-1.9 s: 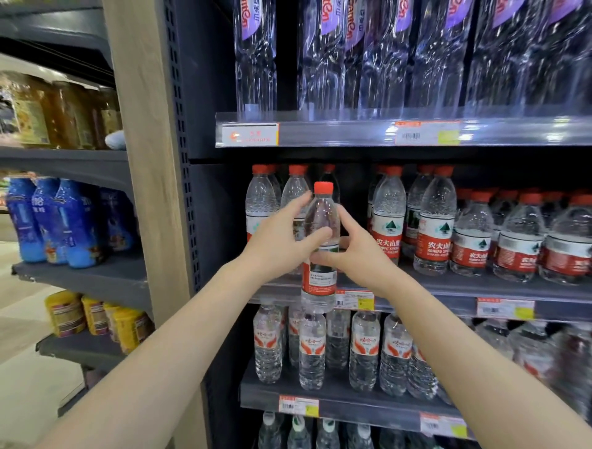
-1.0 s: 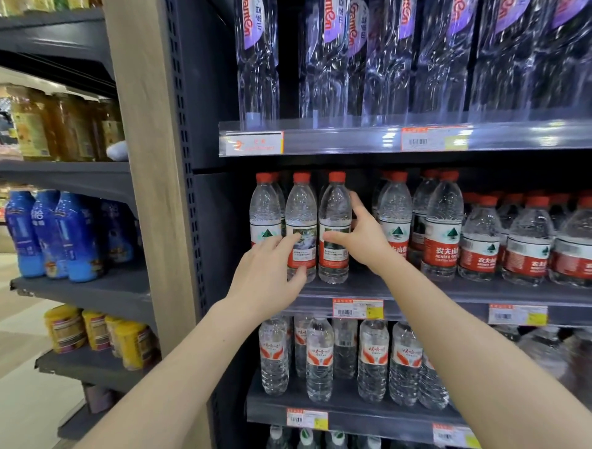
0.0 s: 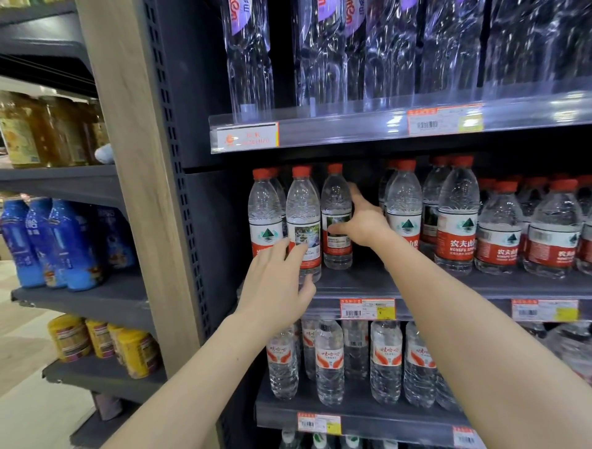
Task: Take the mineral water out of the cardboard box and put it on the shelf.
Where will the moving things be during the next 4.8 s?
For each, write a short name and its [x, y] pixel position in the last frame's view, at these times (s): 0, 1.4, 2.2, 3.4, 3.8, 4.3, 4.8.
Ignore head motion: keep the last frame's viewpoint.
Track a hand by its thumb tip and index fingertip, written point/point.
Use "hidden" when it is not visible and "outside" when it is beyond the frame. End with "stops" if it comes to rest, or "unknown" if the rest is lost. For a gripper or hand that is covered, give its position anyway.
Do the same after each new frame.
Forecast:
red-capped water bottle: [337, 218] [335, 217] [339, 201] hidden hidden hidden hidden
left hand: [307, 274]/[302, 244] [311, 283]/[305, 256] [349, 267]/[335, 248] unknown
right hand: [329, 228]/[350, 181] [342, 235]/[358, 210] [394, 266]/[382, 242] unknown

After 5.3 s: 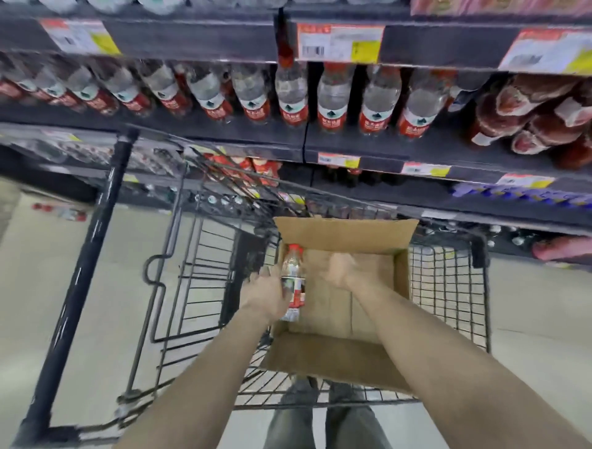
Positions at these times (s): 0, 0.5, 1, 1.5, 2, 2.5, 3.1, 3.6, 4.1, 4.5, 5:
red-capped water bottle: [293, 282] [293, 282] [296, 285] [337, 279] [342, 279] [343, 281] [351, 281] [333, 310] outside hidden hidden
red-capped water bottle: hidden hidden hidden [299, 281] [301, 280] [302, 279] [303, 287] [258, 314] outside hidden hidden
left hand: [288, 288]/[277, 271] [278, 289]/[273, 272] [278, 286]/[275, 267] [304, 280]/[297, 262] [311, 280]/[289, 259] [312, 278]/[288, 262] [315, 289]/[301, 266] [280, 319]/[259, 268] outside unknown
right hand: [322, 270]/[331, 270] [285, 273]/[299, 277] [285, 278]/[299, 273] [327, 279]/[338, 261] [336, 283]/[344, 266] [337, 285]/[346, 269] [339, 292]/[353, 266] [302, 334]/[334, 272] outside unknown

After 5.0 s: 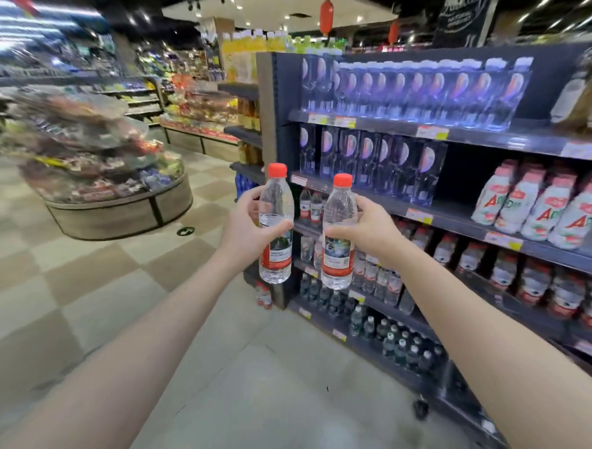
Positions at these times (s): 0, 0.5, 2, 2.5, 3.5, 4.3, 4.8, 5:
red-capped water bottle: [339, 233] [239, 183] [276, 182] [271, 235] [286, 221] [299, 219] stops
red-capped water bottle: [276, 225] [213, 192] [285, 200] [294, 230] [293, 230] [295, 234] stops
left hand: [291, 224]/[271, 191] [225, 196]/[212, 171] [290, 204]/[292, 190] [299, 231]/[299, 219] [298, 230]/[299, 217] [299, 235]/[302, 222] stops
right hand: [323, 230]/[333, 206] [247, 195]/[257, 177] [298, 207]/[308, 199] [306, 230]/[315, 221] [320, 210]/[326, 203] [332, 207]/[345, 201] [330, 215]/[343, 207] [332, 214]/[346, 207]

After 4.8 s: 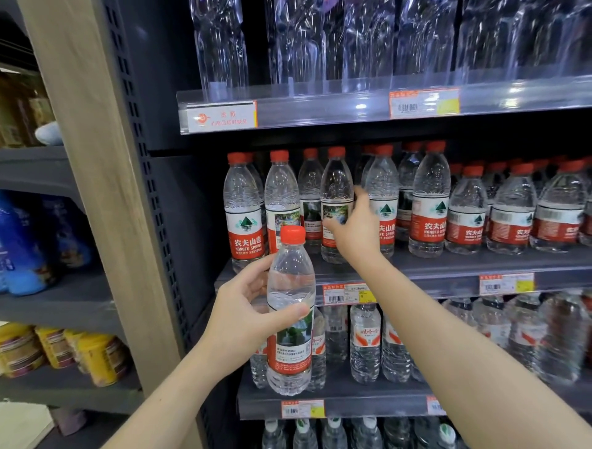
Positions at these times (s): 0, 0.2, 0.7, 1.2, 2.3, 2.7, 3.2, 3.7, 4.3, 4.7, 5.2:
red-capped water bottle: [337, 206] [339, 205] [341, 203] [341, 201] [340, 200] [347, 186] stops
red-capped water bottle: [290, 311] [290, 311] [291, 308] [291, 309] [301, 312] [304, 301] [311, 246] [329, 230] [330, 206] [318, 213] [317, 210]
left hand: [307, 312]/[289, 257] [305, 311]/[286, 254] [301, 309]/[286, 256] [301, 311]/[285, 258] [310, 316]/[294, 261] [314, 300]/[299, 247] [325, 238]/[309, 197] [343, 218]/[309, 180] [305, 245]/[285, 204] [297, 260]/[284, 221] [293, 264]/[279, 225]
right hand: [326, 220]/[354, 187] [331, 216]/[360, 185] [339, 220]/[365, 186] [351, 228]/[365, 189] [359, 234]/[364, 196] [354, 228]/[360, 201] [334, 243]/[318, 206] [322, 234]/[325, 196] [317, 211]/[327, 180] [302, 223]/[333, 181] [308, 230]/[335, 180]

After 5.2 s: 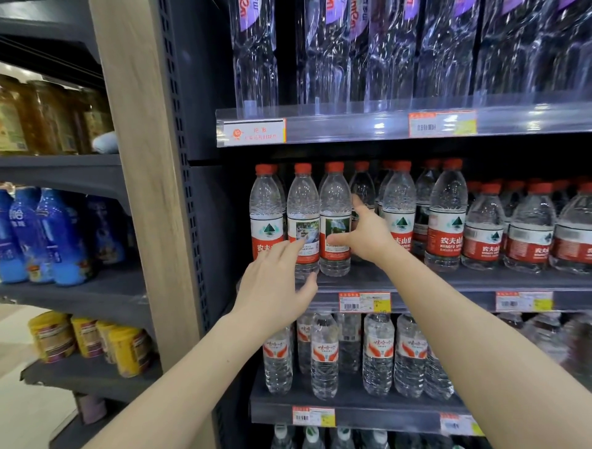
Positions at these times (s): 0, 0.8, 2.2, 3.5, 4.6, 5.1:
red-capped water bottle: [335, 220] [333, 221] [346, 228] stops
left hand: [313, 270]/[300, 233] [315, 277]/[300, 239] [310, 277]/[296, 236] outside unknown
right hand: [326, 239]/[354, 193] [327, 241]/[349, 219] [343, 254]/[356, 223] outside unknown

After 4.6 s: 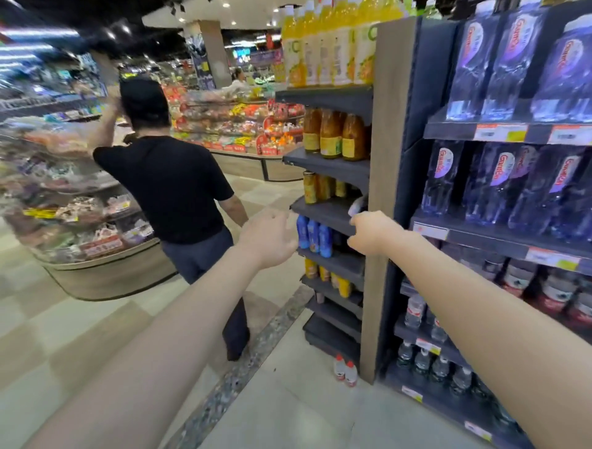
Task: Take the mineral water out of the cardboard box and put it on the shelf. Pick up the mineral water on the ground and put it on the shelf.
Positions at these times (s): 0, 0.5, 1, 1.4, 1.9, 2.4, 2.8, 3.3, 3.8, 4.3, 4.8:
small red-capped water bottle: [339, 368] [339, 368] [339, 368] [339, 368] [339, 368] [338, 364] [334, 355] [337, 326] [360, 272] [425, 255] [440, 241]
small red-capped water bottle: [352, 373] [352, 373] [352, 373] [352, 373] [352, 373] [351, 371] [351, 370] [365, 335] [399, 293] [485, 273] [510, 252]
left hand: [296, 237]/[287, 214] [267, 276]/[260, 263] [306, 313]/[304, 302] [314, 347]/[313, 341] [324, 369]/[324, 356] [339, 374]/[338, 360] [336, 364]/[334, 353] [339, 337]/[339, 325] [362, 280]/[368, 270] [436, 262]/[438, 244] [451, 250]/[451, 231]
right hand: [351, 233]/[356, 221] [291, 279]/[294, 275] [337, 320]/[343, 323] [344, 354]/[351, 353] [348, 376]/[355, 376] [340, 370]/[351, 368] [343, 369]/[352, 366] [354, 336]/[365, 330] [386, 292]/[393, 285] [467, 262]/[501, 251] [494, 243]/[511, 219]

